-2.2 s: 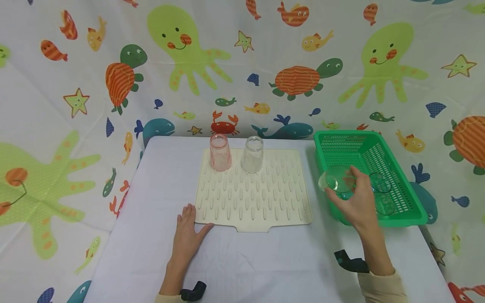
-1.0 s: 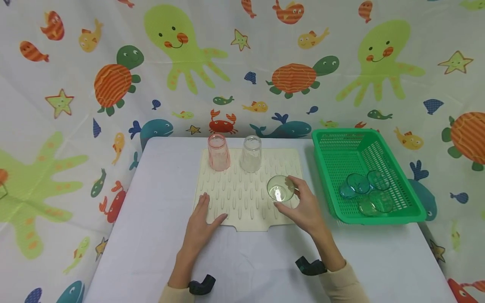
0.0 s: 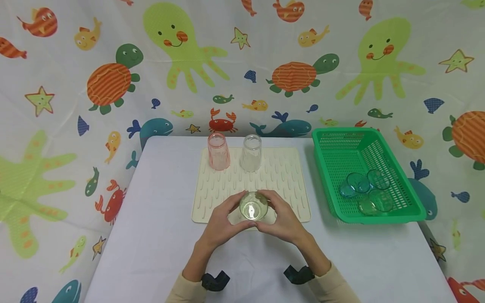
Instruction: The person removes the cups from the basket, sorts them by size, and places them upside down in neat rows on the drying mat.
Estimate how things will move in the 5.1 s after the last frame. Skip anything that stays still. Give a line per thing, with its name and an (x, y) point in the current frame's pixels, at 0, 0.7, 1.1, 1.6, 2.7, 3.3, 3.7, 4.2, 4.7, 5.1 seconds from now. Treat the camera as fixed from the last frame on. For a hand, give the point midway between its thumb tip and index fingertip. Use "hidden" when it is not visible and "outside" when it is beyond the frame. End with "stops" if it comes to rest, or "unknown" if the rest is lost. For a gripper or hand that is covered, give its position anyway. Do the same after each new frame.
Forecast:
pale green glass: (253, 206) (252, 207) (251, 207) (247, 209) (239, 188) (227, 177) (222, 176) stops
left hand: (247, 208) (245, 209) (244, 209) (238, 212) (212, 218) (195, 219) stops
right hand: (251, 209) (247, 209) (243, 212) (248, 214) (240, 187) (225, 174) (218, 173) (215, 172) (217, 171) (226, 161)

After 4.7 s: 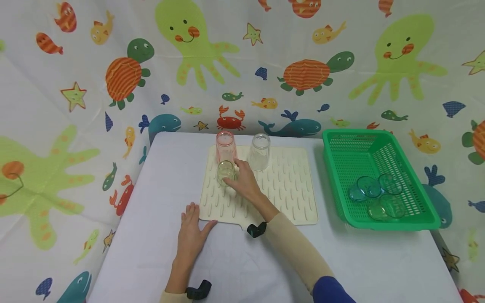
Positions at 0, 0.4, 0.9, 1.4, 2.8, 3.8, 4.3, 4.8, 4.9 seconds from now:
pale green glass: (386, 208) (386, 208) (386, 208) (386, 208) (386, 208) (386, 208) (384, 207) (390, 202) (392, 200)
right hand: (224, 168) (234, 158) (258, 151) (296, 149) (387, 179) (393, 200) (389, 203) (396, 196) (397, 194)

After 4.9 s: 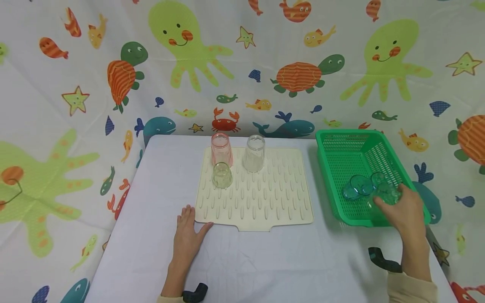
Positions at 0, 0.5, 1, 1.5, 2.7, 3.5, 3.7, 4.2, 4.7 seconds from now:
pale green glass: (383, 197) (380, 188) (360, 184) (332, 185) (281, 202) (261, 217) (261, 218) (259, 218) (254, 216)
right hand: (388, 191) (382, 186) (361, 182) (330, 184) (279, 203) (258, 219) stops

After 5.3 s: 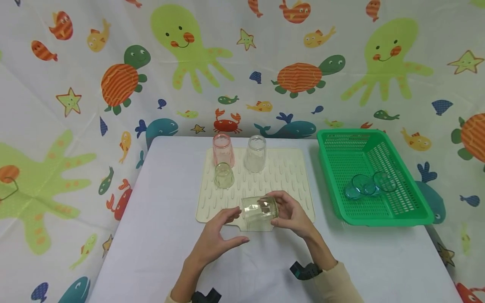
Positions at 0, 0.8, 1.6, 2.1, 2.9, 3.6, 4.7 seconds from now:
pale green glass: (259, 210) (262, 184) (258, 178) stops
left hand: (240, 224) (208, 221) (199, 217) stops
right hand: (263, 209) (262, 181) (255, 173) (253, 174) (266, 166) (313, 160) (363, 178)

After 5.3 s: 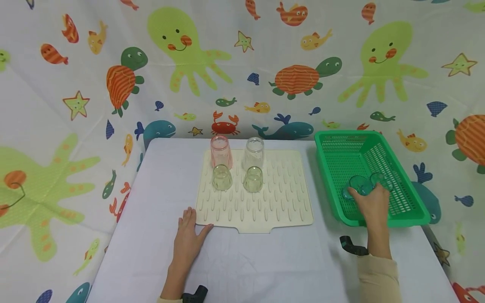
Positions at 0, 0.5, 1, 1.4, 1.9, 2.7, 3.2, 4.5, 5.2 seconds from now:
blue glass: (356, 188) (355, 188) (357, 181) (358, 176) (351, 172) (311, 181) (282, 195) (252, 221) (247, 221)
right hand: (363, 186) (360, 188) (361, 181) (363, 174) (354, 170) (310, 183) (280, 197) (250, 223) (243, 226)

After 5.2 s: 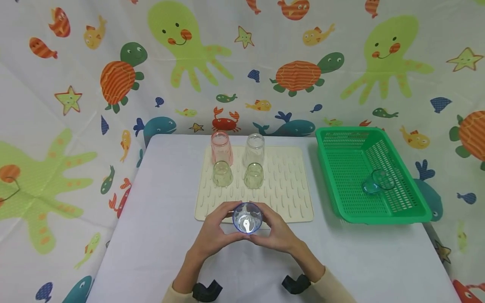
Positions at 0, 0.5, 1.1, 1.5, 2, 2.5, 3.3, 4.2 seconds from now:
blue glass: (247, 218) (244, 217) (240, 221) (233, 219) (233, 207) (229, 197) (224, 194) (221, 194)
left hand: (242, 220) (238, 220) (225, 221) (223, 224) (213, 221) (201, 217) stops
right hand: (243, 223) (238, 224) (244, 221) (238, 215) (236, 204) (231, 194) (220, 192) (219, 190)

